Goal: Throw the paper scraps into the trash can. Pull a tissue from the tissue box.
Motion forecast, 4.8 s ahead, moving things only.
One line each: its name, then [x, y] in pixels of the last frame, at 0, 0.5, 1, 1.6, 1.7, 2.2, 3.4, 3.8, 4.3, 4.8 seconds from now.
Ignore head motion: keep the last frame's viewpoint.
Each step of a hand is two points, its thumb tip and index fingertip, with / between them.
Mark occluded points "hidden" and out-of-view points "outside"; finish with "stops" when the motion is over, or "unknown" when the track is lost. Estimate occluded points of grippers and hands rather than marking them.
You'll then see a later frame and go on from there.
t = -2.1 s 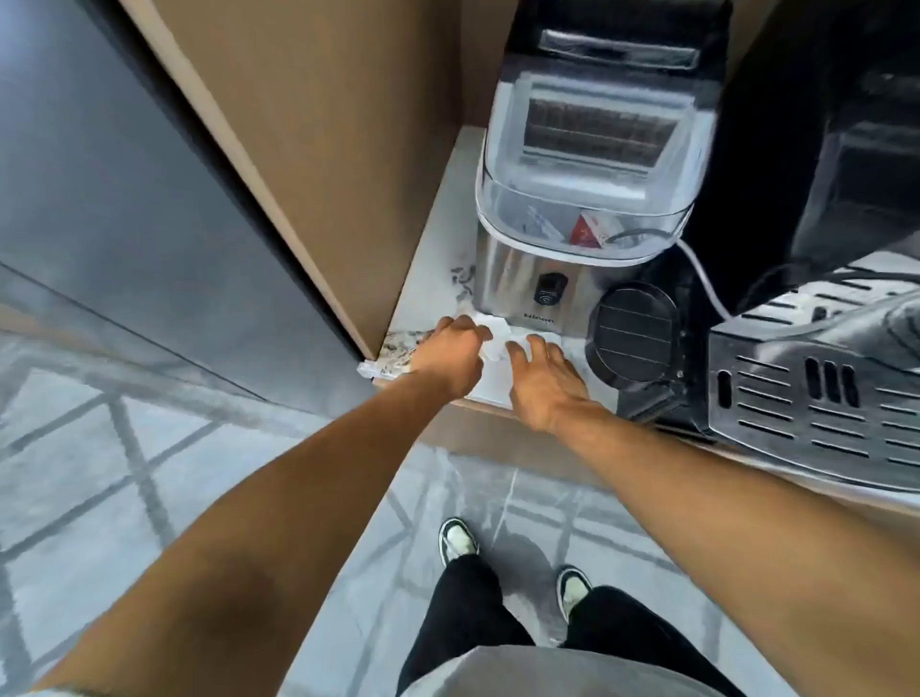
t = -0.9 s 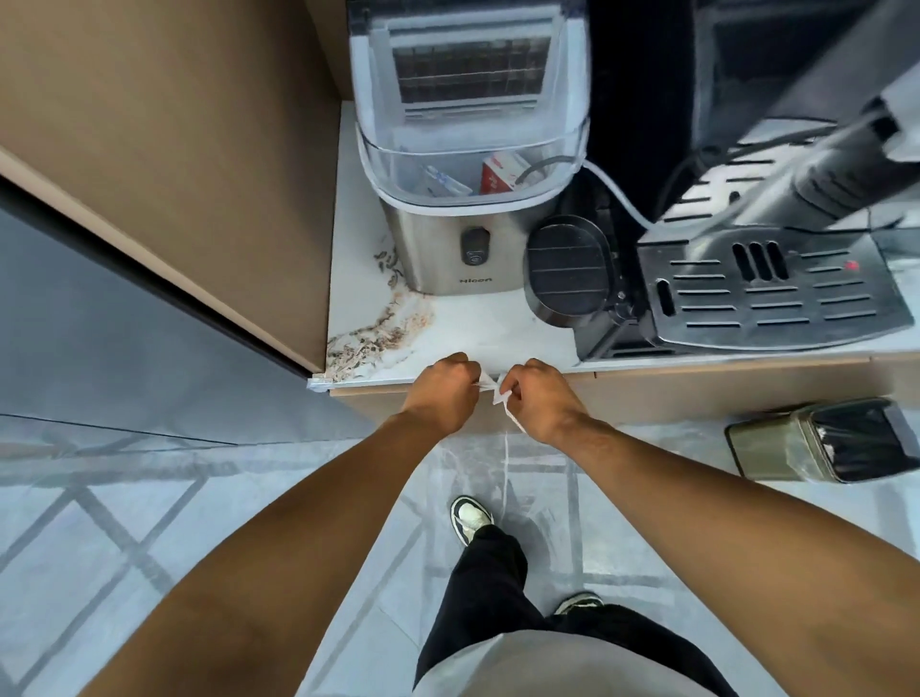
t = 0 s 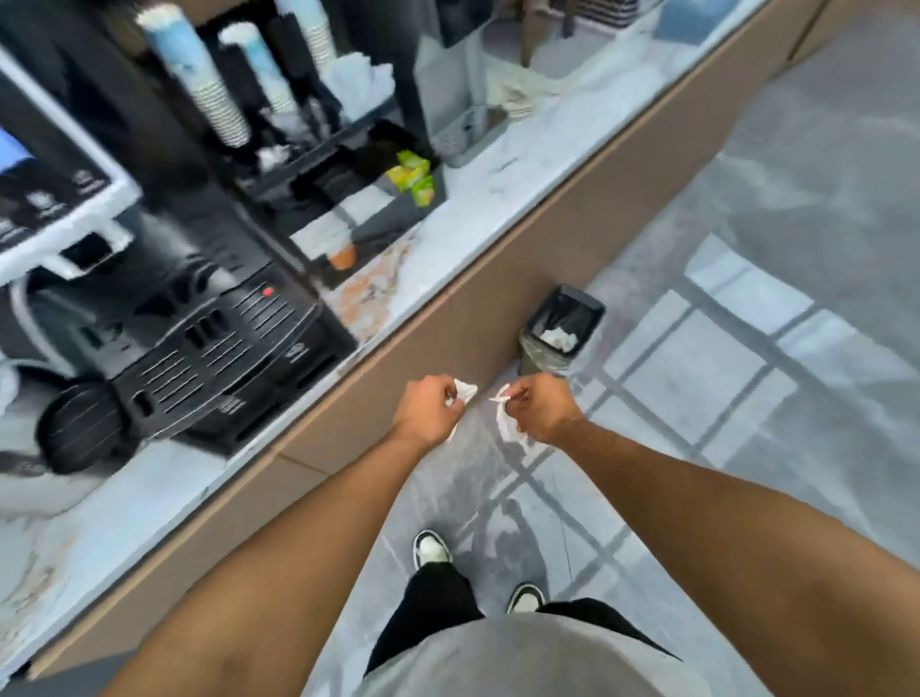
white paper scrap: [463, 392] [555, 282] [545, 245] [564, 280] [565, 291] [555, 316] hidden hidden hidden hidden
white paper scrap: [507, 417] [594, 295] [594, 245] [588, 275] [584, 284] [570, 310] hidden hidden hidden hidden
left hand: [463, 398]/[457, 405] [552, 293]/[545, 291] [546, 255]/[545, 249] [560, 279]/[559, 276] [561, 290]/[559, 289] [564, 319]/[555, 315] [569, 218]/[542, 227] [567, 148]/[531, 155] outside outside
right hand: [519, 402]/[506, 402] [608, 299]/[599, 299] [606, 245]/[597, 245] [595, 273]/[589, 269] [592, 280]/[585, 278] [575, 311]/[574, 308] [578, 189]/[574, 189] [600, 104]/[585, 96] outside outside

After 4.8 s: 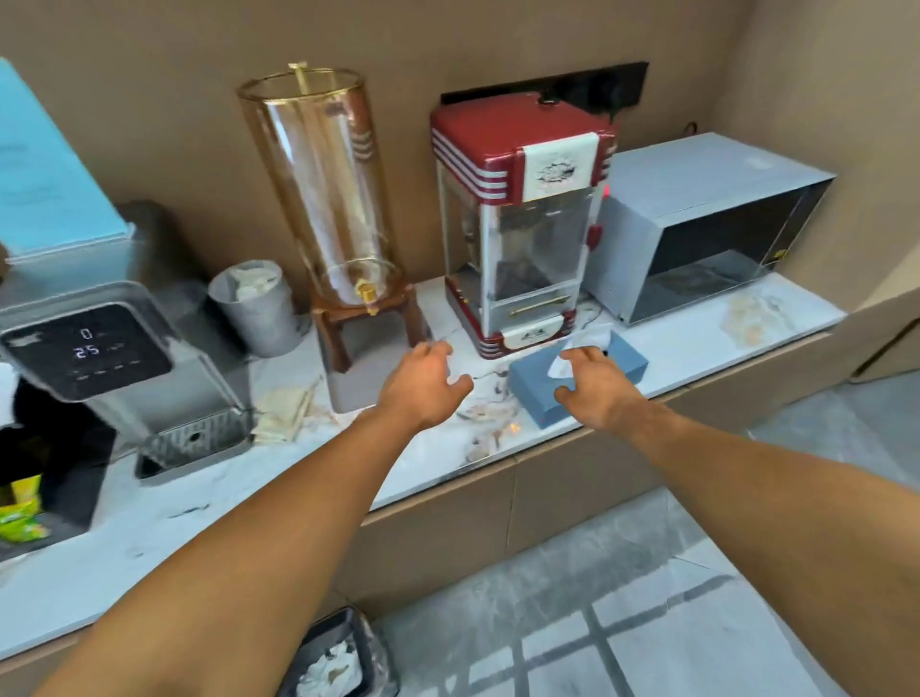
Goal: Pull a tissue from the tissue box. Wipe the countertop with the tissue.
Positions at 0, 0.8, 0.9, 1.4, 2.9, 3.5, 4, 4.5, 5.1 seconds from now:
white tissue: [572, 355] [578, 356] [577, 358] [558, 322] [214, 620] [139, 545] [141, 511] [117, 516] [130, 516]
left hand: [473, 376]/[451, 350] [563, 357]/[551, 353] [557, 353]/[550, 358] [523, 317]/[529, 322] [146, 677]/[133, 665] [99, 600]/[89, 600] [58, 556]/[68, 538] [74, 528]/[71, 503] [92, 534]/[95, 513]
right hand: [563, 386]/[570, 352] [596, 352]/[590, 325] [593, 345]/[590, 342] [555, 291]/[557, 294] [182, 565]/[199, 552] [138, 512]/[133, 512] [158, 449]/[150, 478] [147, 497]/[127, 479] [150, 507]/[155, 489]

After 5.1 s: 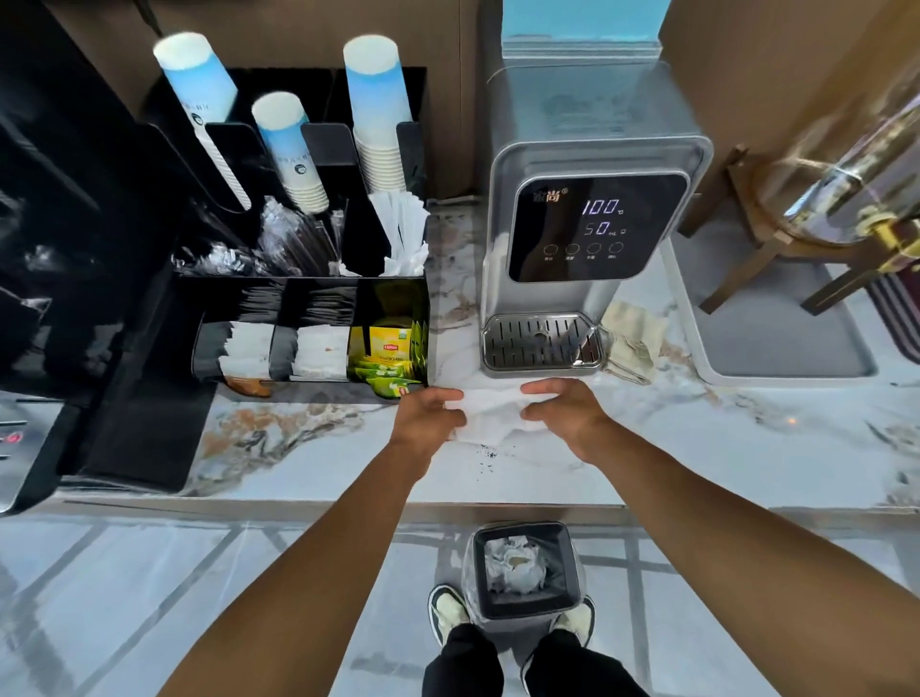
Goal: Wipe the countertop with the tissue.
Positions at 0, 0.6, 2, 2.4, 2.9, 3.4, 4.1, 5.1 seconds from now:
white tissue: [492, 412] [489, 418] [465, 419] [467, 445] [453, 448] [509, 505] [522, 483] [515, 441]
left hand: [465, 423]/[465, 400] [447, 427]/[456, 407] [459, 424]/[459, 414] [404, 421]/[400, 427] stops
right hand: [524, 417]/[522, 394] [524, 418]/[518, 401] [477, 422]/[466, 401] [484, 435]/[468, 431] [470, 441]/[454, 441] [514, 500]/[499, 507] [529, 490]/[514, 484] [533, 429]/[517, 419]

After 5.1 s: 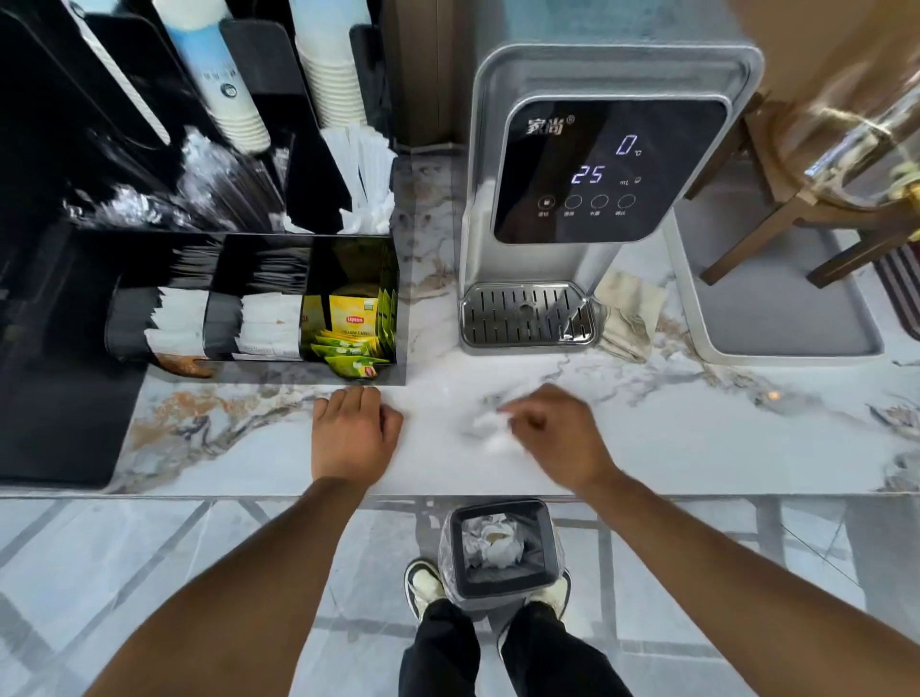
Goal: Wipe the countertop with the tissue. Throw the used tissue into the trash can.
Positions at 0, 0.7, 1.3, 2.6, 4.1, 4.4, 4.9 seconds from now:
white tissue: [497, 428] [433, 395] [479, 491] [537, 484] [508, 550] [485, 562] [509, 593]
left hand: [375, 409]/[369, 417] [376, 400]/[371, 415] [370, 395]/[368, 413] [376, 401]/[367, 416] [447, 525]/[436, 521] [482, 580]/[470, 569] [490, 592]/[488, 593]
right hand: [518, 414]/[500, 404] [462, 388]/[442, 377] [488, 500]/[468, 503] [540, 504]/[525, 496] [523, 546]/[514, 541] [489, 568]/[478, 555] [525, 596]/[518, 580]

